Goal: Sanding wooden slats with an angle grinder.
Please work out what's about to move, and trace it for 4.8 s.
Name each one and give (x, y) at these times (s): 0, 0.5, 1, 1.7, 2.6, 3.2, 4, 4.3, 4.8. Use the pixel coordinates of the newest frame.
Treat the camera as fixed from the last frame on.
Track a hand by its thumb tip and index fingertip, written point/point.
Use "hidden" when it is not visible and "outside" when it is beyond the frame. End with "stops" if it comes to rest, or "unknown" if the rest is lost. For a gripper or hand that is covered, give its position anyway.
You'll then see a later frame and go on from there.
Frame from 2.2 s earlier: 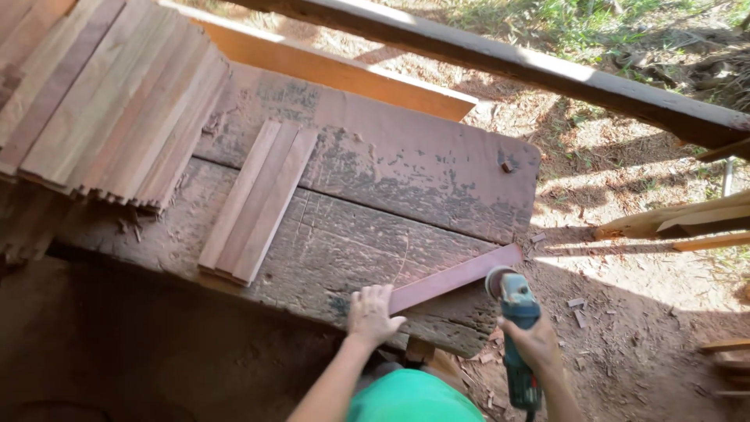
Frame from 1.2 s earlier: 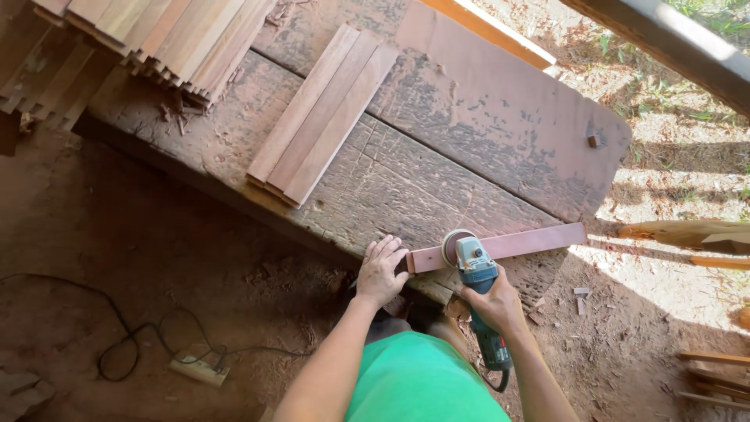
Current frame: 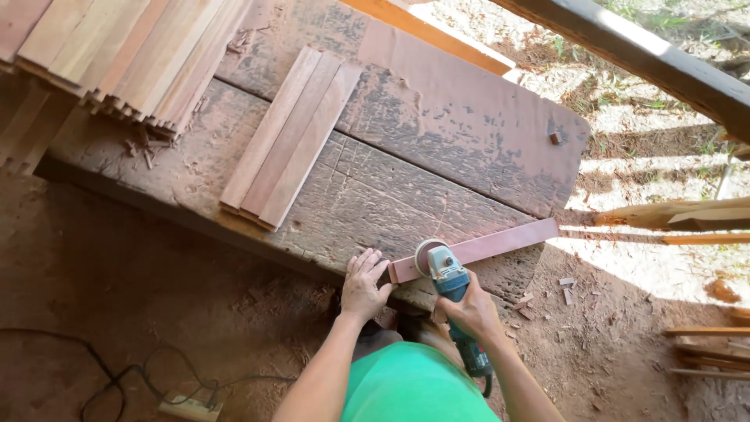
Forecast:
teal angle grinder: (454, 298) (529, 282) (524, 284) (455, 299) (462, 300) (513, 288) (523, 283) (544, 278) (605, 284)
left hand: (391, 287)/(387, 262) (394, 287)/(389, 261) (398, 287)/(391, 261) (391, 286)/(388, 260) (394, 283)/(389, 259) (396, 283)/(388, 259) (389, 282)/(384, 258) (389, 282)/(382, 259) (401, 284)/(380, 249)
right hand: (432, 300)/(453, 274) (500, 275)/(523, 265) (503, 277)/(527, 268) (435, 293)/(462, 274) (450, 302)/(472, 277) (501, 281)/(521, 269) (512, 279)/(531, 260) (533, 271)/(550, 255) (599, 264)/(612, 273)

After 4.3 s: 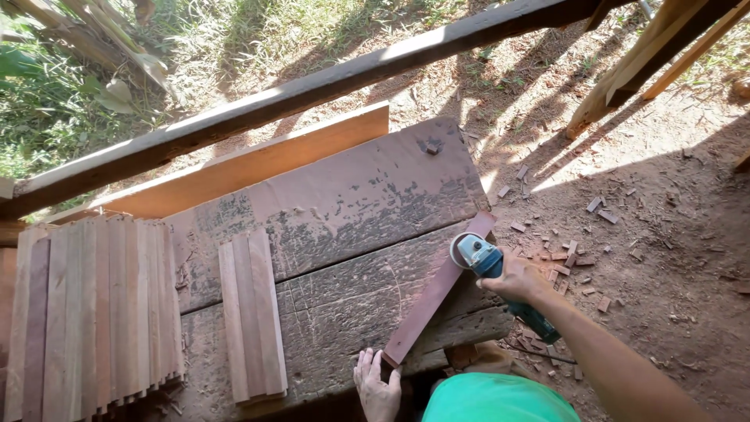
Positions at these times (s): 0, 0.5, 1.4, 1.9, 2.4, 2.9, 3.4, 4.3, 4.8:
teal angle grinder: (499, 279) (545, 249) (421, 367) (407, 385) (487, 318) (555, 270) (434, 368) (483, 321) (552, 257)
purplish-pink wooden slat: (438, 290) (440, 287) (407, 324) (398, 338) (401, 323) (406, 317) (403, 317) (398, 318) (406, 307)
left hand: (399, 369)/(380, 354) (407, 365)/(371, 348) (363, 383)/(350, 364) (359, 392)/(345, 371) (359, 383)/(346, 365) (362, 381)/(344, 359) (345, 372)/(353, 362) (343, 372)/(350, 362) (346, 365)/(352, 358)
right hand: (483, 283)/(492, 254) (522, 240)/(546, 233) (416, 386)/(408, 342) (400, 409)/(388, 359) (464, 326)/(471, 302) (532, 269)/(547, 254) (430, 388)/(417, 340) (464, 331)/(466, 295) (531, 254)/(545, 240)

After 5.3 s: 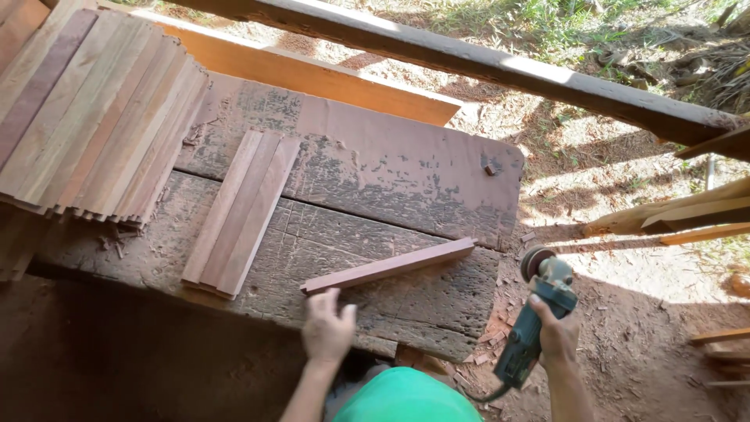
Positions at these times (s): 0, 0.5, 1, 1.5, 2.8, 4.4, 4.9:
teal angle grinder: (538, 316) (492, 308) (486, 312) (484, 308) (466, 265) stops
purplish-pink wooden slat: (389, 266) (389, 266) (389, 266) (389, 266) (298, 342) (284, 227) (300, 232)
small stack of brown wooden slats: (240, 213) (240, 213) (240, 213) (240, 213) (240, 213) (253, 219) (265, 230)
left hand: (349, 307)/(335, 290) (452, 375)/(450, 346) (452, 387)/(456, 356) (448, 368)/(437, 345) (332, 388)/(328, 375) (252, 279)/(214, 244) (257, 315)/(234, 276)
right hand: (531, 300)/(541, 297) (499, 291)/(496, 280) (497, 296)/(489, 281) (473, 297)/(484, 297) (451, 276)/(471, 280) (340, 398)/(370, 377) (283, 363)/(318, 341)

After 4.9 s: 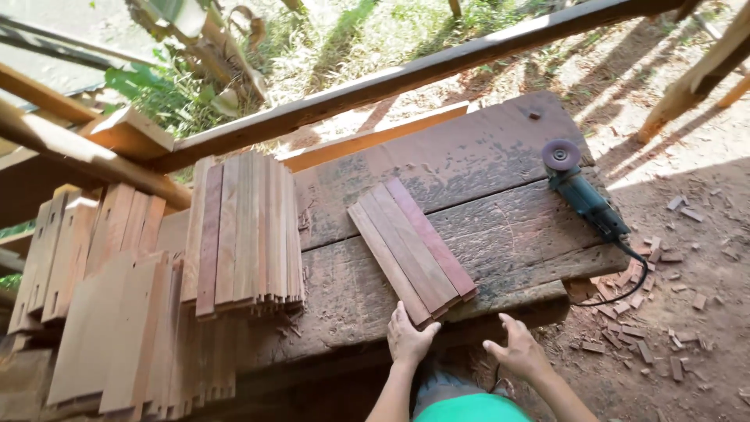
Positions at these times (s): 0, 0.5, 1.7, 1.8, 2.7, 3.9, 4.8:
purplish-pink wooden slat: (430, 238) (427, 234) (422, 254) (421, 253) (433, 274) (429, 262) (428, 258)
small stack of brown wooden slats: (401, 254) (395, 249) (385, 256) (385, 256) (393, 269) (388, 266) (388, 262)
left hand: (437, 324)/(397, 304) (393, 292)/(377, 282) (394, 341)/(394, 310) (394, 341)/(393, 312) (399, 331)/(406, 340) (395, 328)/(397, 333) (405, 340)/(394, 343)
right hand: (488, 344)/(503, 315) (458, 289)/(472, 272) (433, 336)/(434, 318) (434, 338)/(434, 317) (436, 340)/(444, 340) (439, 335)/(443, 331) (431, 337)/(451, 329)

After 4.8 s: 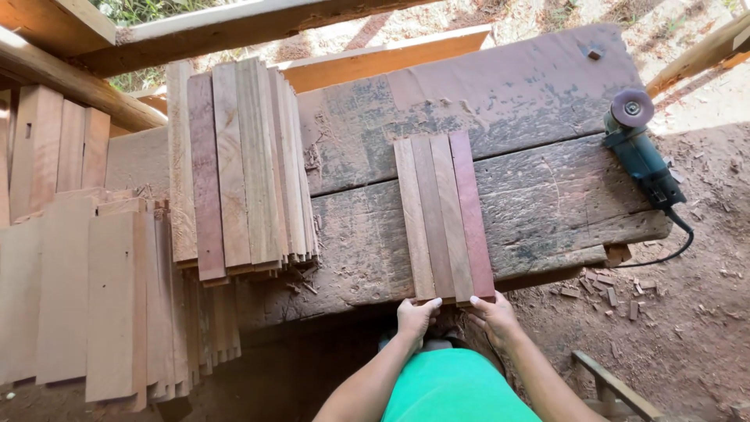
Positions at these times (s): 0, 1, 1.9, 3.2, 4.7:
left hand: (443, 301)/(424, 301) (437, 301)/(425, 299) (443, 300)/(426, 301) (426, 153)/(423, 137) (432, 158)/(424, 134)
right hand: (471, 299)/(486, 288) (472, 293)/(473, 286) (473, 293)/(482, 282) (464, 318)/(459, 313) (459, 314)/(461, 307)

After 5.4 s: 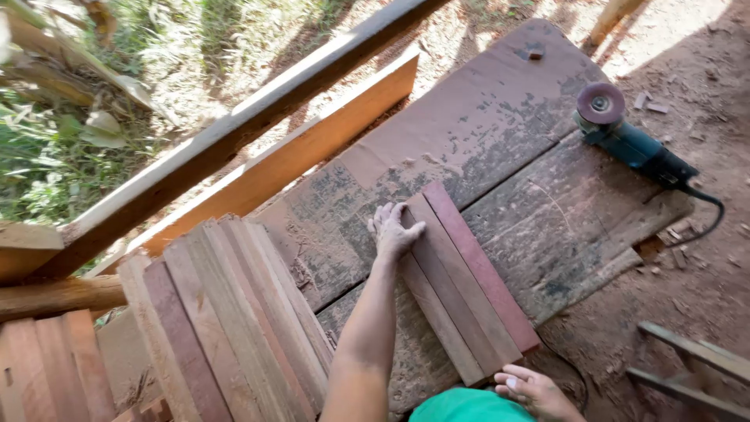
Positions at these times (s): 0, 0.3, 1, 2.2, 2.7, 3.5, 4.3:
purplish-pink wooden slat: (480, 266) (479, 262) (479, 261) (483, 274) (482, 273) (527, 291) (568, 350)
small stack of brown wooden slats: (449, 288) (448, 281) (448, 280) (452, 294) (446, 292) (485, 293) (496, 311)
left hand: (423, 225)/(405, 207) (424, 208)/(408, 191) (433, 202)/(423, 187) (395, 272)/(373, 263) (458, 322)/(413, 305) (476, 341)/(441, 304) (543, 345)/(567, 356)
right hand: (513, 378)/(508, 371) (546, 368)/(553, 351) (521, 366)/(540, 338) (545, 355)/(553, 344) (509, 351)/(531, 336) (513, 367)/(536, 358) outside/(562, 417)

